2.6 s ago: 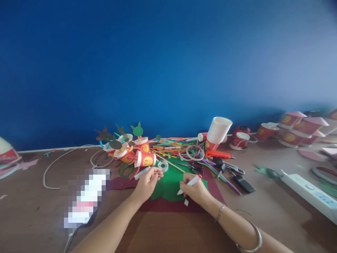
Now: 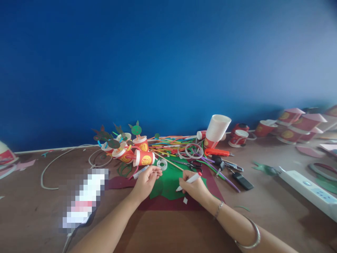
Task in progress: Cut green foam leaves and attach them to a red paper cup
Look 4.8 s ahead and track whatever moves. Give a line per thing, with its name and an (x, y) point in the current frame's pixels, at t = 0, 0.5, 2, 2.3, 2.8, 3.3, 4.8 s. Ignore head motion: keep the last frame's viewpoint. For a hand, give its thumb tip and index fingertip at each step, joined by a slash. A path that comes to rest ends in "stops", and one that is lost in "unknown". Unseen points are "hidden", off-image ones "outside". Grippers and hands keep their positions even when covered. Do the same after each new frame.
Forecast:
white marker with red end: (189, 182) (189, 183) (189, 181) (189, 182) (190, 181) (190, 181) (193, 174)
right hand: (180, 181)/(185, 184) (181, 182)/(186, 185) (182, 181)/(187, 184) (182, 182)/(187, 184) (183, 181)/(187, 183) (183, 183)/(187, 184) (185, 172)/(192, 176)

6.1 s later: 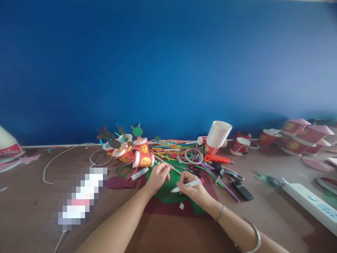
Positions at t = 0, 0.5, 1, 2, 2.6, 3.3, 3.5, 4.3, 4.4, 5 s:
white marker with red end: (187, 186) (181, 191) (182, 190) (192, 184) stops
left hand: (170, 167)/(173, 170) (169, 166)/(172, 169) (169, 166)/(172, 169) (168, 165)/(170, 168) (168, 165)/(171, 168) (168, 165)/(171, 168) (168, 165)/(171, 168) (171, 167)/(164, 176) stops
right hand: (177, 183)/(183, 187) (172, 190)/(176, 193) (172, 189)/(176, 192) (182, 180)/(190, 185) (183, 183)/(191, 186) (182, 181)/(190, 186) (183, 180)/(189, 185) (184, 183)/(191, 186) stops

